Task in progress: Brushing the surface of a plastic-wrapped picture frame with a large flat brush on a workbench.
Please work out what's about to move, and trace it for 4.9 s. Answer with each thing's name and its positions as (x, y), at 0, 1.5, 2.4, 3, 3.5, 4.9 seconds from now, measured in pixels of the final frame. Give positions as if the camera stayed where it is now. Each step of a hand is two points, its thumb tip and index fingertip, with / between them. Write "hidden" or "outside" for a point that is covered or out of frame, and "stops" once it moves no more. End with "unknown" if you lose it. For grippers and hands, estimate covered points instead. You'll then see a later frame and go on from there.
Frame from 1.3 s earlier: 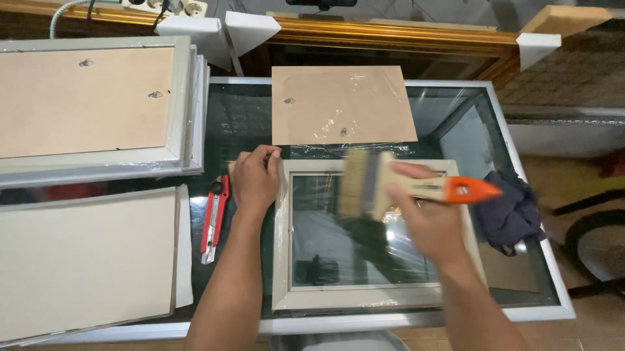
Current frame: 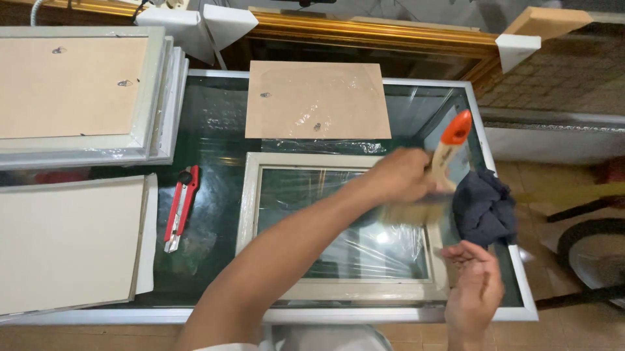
wide flat brush with orange-tipped handle: (436, 175) (350, 120) (344, 139) (306, 106) (286, 210) (215, 145)
left hand: (430, 187)/(430, 179) (358, 122)/(374, 110) (343, 160)/(358, 145) (305, 120)/(312, 96) (278, 218)/(297, 212) (229, 152)/(224, 124)
right hand: (473, 264)/(463, 246) (445, 262)/(440, 258) (349, 299)/(346, 295) (348, 298)/(347, 294) (349, 298)/(348, 296) (423, 246)/(438, 220)

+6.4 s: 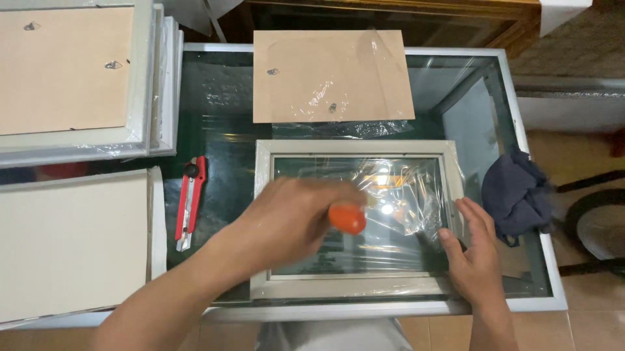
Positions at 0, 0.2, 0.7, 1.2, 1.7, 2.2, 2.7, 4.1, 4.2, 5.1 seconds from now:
wide flat brush with orange-tipped handle: (347, 210) (370, 151) (436, 192) (499, 300) (509, 271) (501, 268) (339, 160) (314, 187) (305, 210) (357, 175)
left hand: (324, 218)/(362, 204) (353, 157)/(376, 138) (414, 187)/(439, 185) (477, 318)/(464, 305) (540, 282)/(534, 249) (508, 279)/(525, 252) (273, 134)/(272, 130) (263, 137)/(261, 132) (264, 138)/(260, 132) (270, 137)/(270, 135)
right hand: (444, 232)/(458, 204) (442, 233)/(457, 204) (447, 231)/(458, 204) (513, 240)/(484, 203) (572, 272)/(539, 217) (468, 288)/(462, 269) (323, 163)/(327, 126) (312, 199)/(289, 176) (306, 216)/(278, 207) (342, 177)/(347, 153)

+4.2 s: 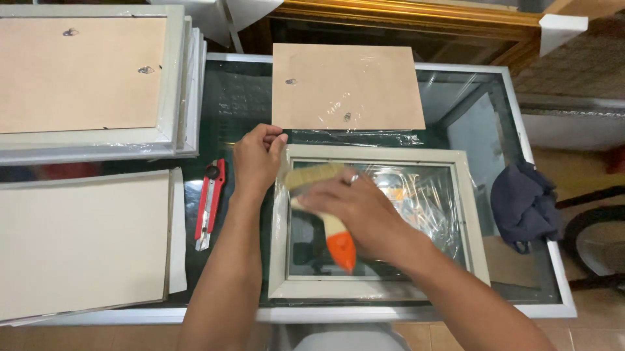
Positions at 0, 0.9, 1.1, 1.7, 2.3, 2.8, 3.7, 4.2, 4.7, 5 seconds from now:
wide flat brush with orange-tipped handle: (325, 208) (372, 176) (359, 179) (399, 202) (496, 218) (478, 224) (523, 245) (440, 213) (349, 197) (499, 207)
left hand: (281, 141)/(278, 135) (287, 140)/(287, 138) (286, 141)/(285, 138) (283, 139)/(284, 137) (281, 139)/(282, 135) (299, 143)/(285, 130) stops
right hand: (327, 214)/(300, 204) (358, 178)/(362, 156) (349, 183)/(353, 159) (379, 205)/(391, 181) (487, 217)/(489, 193) (470, 222)/(470, 198) (514, 240)/(516, 218) (422, 211)/(428, 188) (332, 197)/(337, 169) (482, 202)/(493, 184)

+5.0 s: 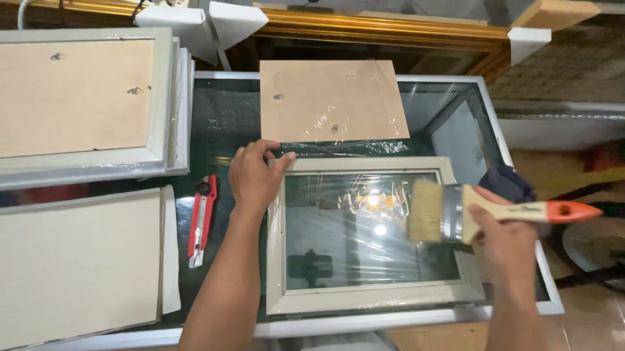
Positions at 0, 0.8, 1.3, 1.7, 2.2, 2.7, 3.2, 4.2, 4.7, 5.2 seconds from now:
wide flat brush with orange-tipped handle: (484, 213) (504, 204) (328, 172) (352, 285) (323, 213) (472, 186) (474, 240) (330, 264) (513, 231) (337, 235)
left hand: (292, 161)/(278, 152) (292, 161)/(279, 151) (278, 149)/(278, 152) (274, 152)/(274, 149) (269, 147)/(269, 148) (289, 160)/(275, 148) (289, 159)/(275, 149) (281, 156)/(274, 149) stops
right hand: (468, 208)/(477, 190) (498, 206)/(507, 197) (315, 171)/(317, 152) (348, 295)/(330, 268) (324, 220)/(302, 205) (468, 194)/(469, 173) (471, 248)/(464, 225) (324, 275)/(309, 242) (515, 244)/(493, 229) (339, 243)/(335, 232)

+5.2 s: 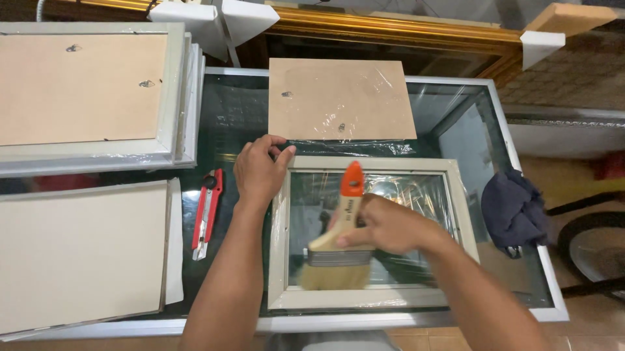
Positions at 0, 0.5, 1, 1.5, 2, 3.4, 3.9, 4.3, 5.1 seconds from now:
wide flat brush with orange-tipped handle: (341, 234) (467, 228) (368, 236) (488, 190) (344, 221) (455, 195) (477, 226) (470, 201) (449, 285)
left hand: (290, 153)/(283, 147) (289, 154)/(284, 148) (293, 155)/(286, 148) (290, 152)/(283, 146) (287, 149)/(284, 148) (294, 157)/(283, 144) (303, 162)/(287, 147) stops
right hand: (343, 242)/(339, 231) (466, 245)/(458, 232) (371, 245)/(364, 230) (484, 187)/(481, 170) (338, 225)/(335, 209) (455, 210)/(451, 185) (477, 238)/(476, 216) (467, 214)/(469, 191) (453, 292)/(431, 269)

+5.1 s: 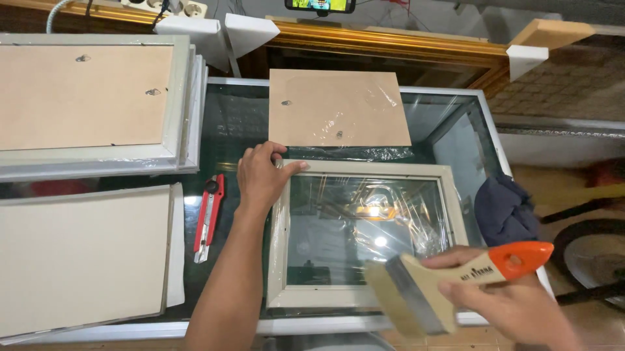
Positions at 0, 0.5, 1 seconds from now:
wide flat brush with orange-tipped handle: (444, 285) (464, 251) (346, 196)
left hand: (303, 168)/(283, 154) (304, 169)/(283, 155) (280, 148)/(278, 150)
right hand: (448, 291)/(426, 269) (471, 257)/(458, 235) (347, 203)/(342, 180)

